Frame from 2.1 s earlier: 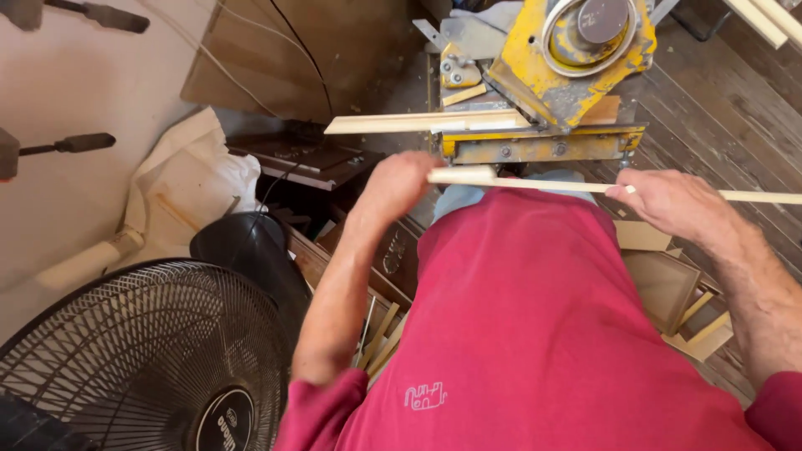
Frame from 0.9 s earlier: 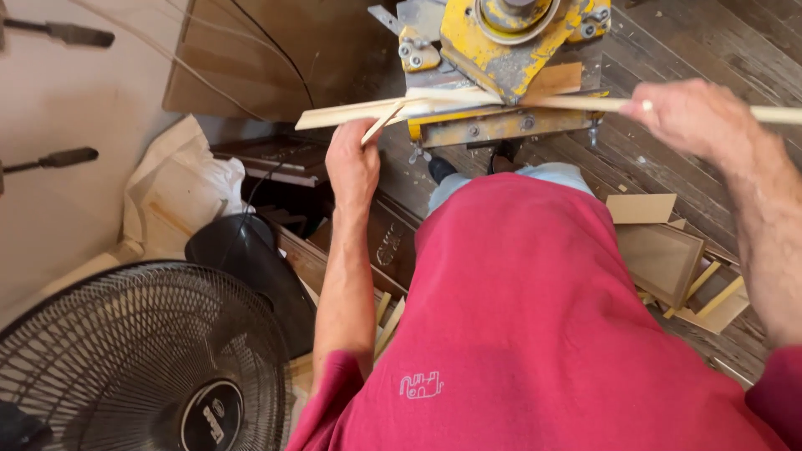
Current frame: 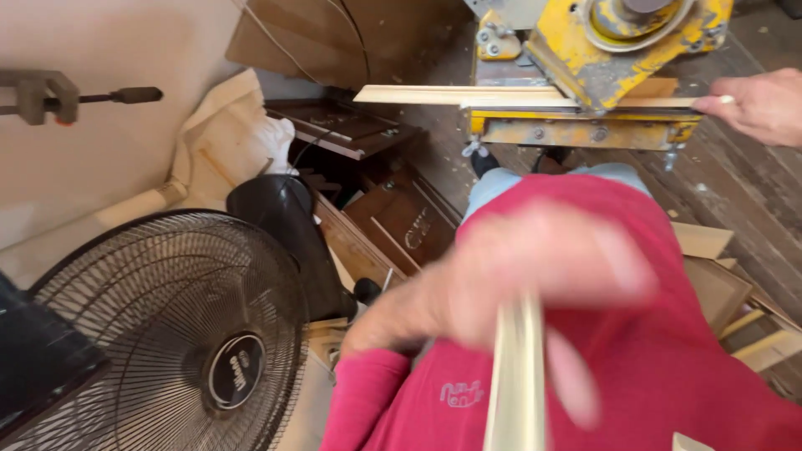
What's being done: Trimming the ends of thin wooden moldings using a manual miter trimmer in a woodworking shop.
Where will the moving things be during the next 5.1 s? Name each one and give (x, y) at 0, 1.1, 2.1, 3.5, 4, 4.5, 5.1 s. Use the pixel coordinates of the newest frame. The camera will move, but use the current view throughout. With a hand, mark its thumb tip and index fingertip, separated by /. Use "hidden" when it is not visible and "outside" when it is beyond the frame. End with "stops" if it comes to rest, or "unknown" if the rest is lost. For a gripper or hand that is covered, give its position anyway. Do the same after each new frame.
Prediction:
long thin wooden molding strip: (689, 103) (746, 109) (769, 109) (753, 108) (739, 108) (727, 109) (725, 107)
right hand: (701, 106)/(726, 114) (702, 106)/(729, 121) (700, 95)/(717, 100) (560, 161)/(565, 148) (526, 159)/(532, 160) (536, 139)/(527, 120) (535, 131)/(526, 109)

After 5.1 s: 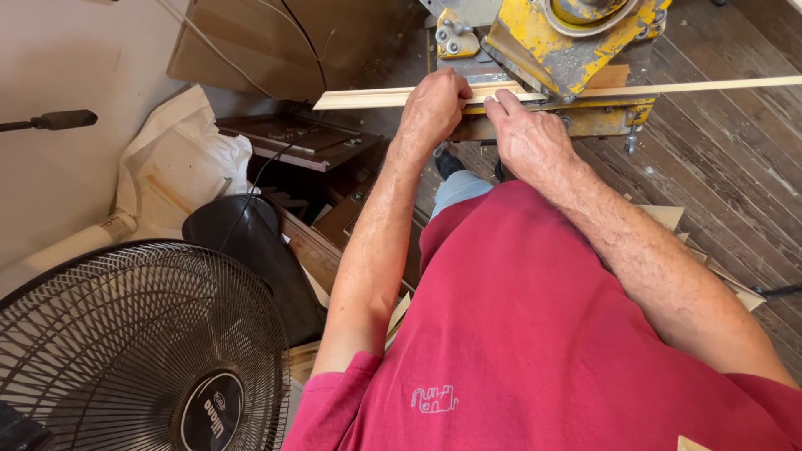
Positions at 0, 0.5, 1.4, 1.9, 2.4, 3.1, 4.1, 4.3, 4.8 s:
long thin wooden molding strip: (677, 88) (666, 89) (676, 84) (674, 89) (689, 89) (691, 89) (716, 85) stops
short pale wooden molding piece: (489, 99) (485, 101) (493, 99) (498, 103) stops
short pale wooden molding piece: (690, 443) (595, 265) (502, 93) (499, 96) (503, 105) (496, 108) stops
left hand: (450, 99)/(465, 99) (570, 392)/(617, 370) (476, 94)/(488, 90) (488, 100)/(487, 98) (490, 106)/(489, 103) (484, 106)/(493, 101) stops
right hand: (505, 125)/(494, 104) (510, 124)/(497, 116) (509, 127)/(496, 109) (507, 161)/(504, 144) (600, 225)/(596, 222) (641, 136)/(634, 111) (613, 82)/(612, 80) (606, 86)/(605, 85) (607, 89)/(607, 86)

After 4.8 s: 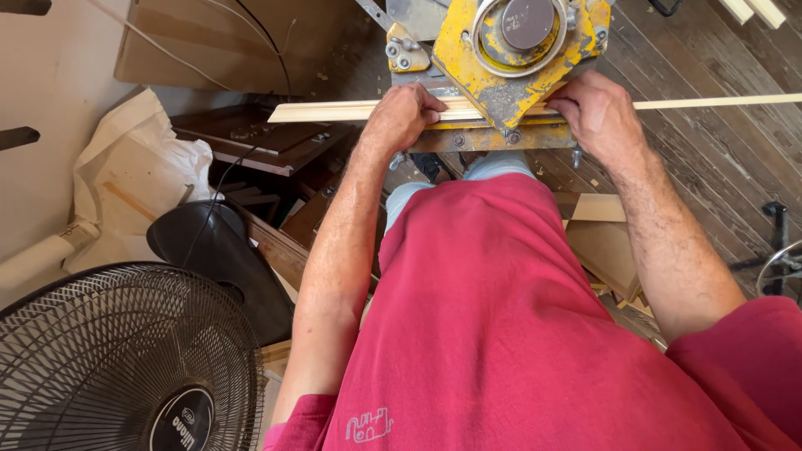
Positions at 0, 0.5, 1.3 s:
right hand: (555, 102)/(556, 98) (534, 122)/(538, 112) (531, 121)/(539, 110)

